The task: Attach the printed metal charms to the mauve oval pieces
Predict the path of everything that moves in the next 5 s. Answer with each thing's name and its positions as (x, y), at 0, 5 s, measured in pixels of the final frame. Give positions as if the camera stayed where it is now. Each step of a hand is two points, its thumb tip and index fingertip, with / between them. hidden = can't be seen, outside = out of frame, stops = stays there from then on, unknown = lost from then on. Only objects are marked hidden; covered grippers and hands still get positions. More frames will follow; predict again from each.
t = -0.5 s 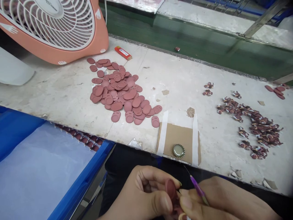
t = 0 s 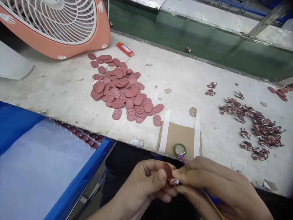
mauve oval piece: (167, 172) (47, 130)
printed metal charm: (174, 182) (51, 130)
left hand: (168, 172)/(173, 175) (56, 130)/(55, 128)

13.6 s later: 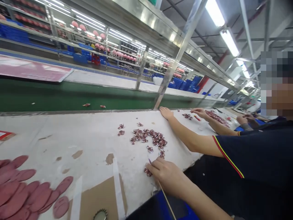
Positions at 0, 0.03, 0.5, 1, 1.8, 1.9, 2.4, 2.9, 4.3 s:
thin wooden glue applicator with purple tip: (161, 188) (161, 187) (168, 184) outside outside outside outside outside outside
printed metal charm: (148, 172) (148, 172) (152, 169) outside outside outside outside outside outside
right hand: (154, 173)/(148, 168) (153, 174)/(148, 169) (151, 170)/(151, 169) outside outside outside outside outside outside

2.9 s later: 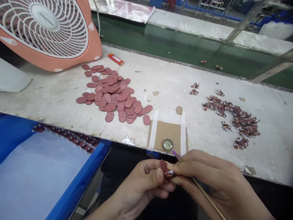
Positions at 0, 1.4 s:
thin wooden glue applicator with purple tip: (198, 185) (191, 181)
mauve oval piece: (164, 169) (158, 166)
printed metal charm: (169, 174) (163, 170)
left hand: (166, 171)/(171, 174) (161, 168)/(165, 171)
right hand: (178, 174)/(169, 175) (170, 170)/(163, 173)

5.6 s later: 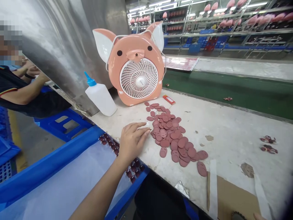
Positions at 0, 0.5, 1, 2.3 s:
left hand: (149, 133)/(152, 132) outside outside outside

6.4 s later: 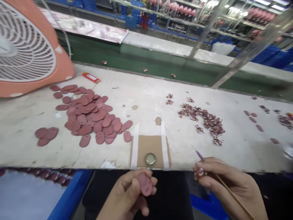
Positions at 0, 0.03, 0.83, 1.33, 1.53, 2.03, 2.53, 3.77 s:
thin wooden glue applicator with purple tip: (223, 183) (216, 184) (176, 197) (170, 203) (168, 204) (164, 206) (163, 204) (146, 188)
mauve oval piece: (145, 184) (146, 185) (138, 197) (137, 199) (138, 198) (136, 198) (134, 197) (132, 202)
printed metal charm: (200, 174) (193, 178) (149, 187) (143, 194) (142, 197) (140, 198) (138, 196) (136, 214)
left hand: (143, 176)/(151, 175) (143, 176)/(151, 175) (136, 183)/(143, 207) (133, 184)/(142, 206) (134, 183)/(145, 196) (133, 184)/(145, 196) (132, 184)/(142, 195) (132, 190)/(143, 203)
right hand: (199, 175)/(198, 169) (194, 180)/(192, 173) (152, 191)/(148, 186) (146, 197)/(142, 194) (146, 197)/(138, 200) (144, 203)/(137, 203) (144, 197)/(136, 200) (142, 215)/(133, 215)

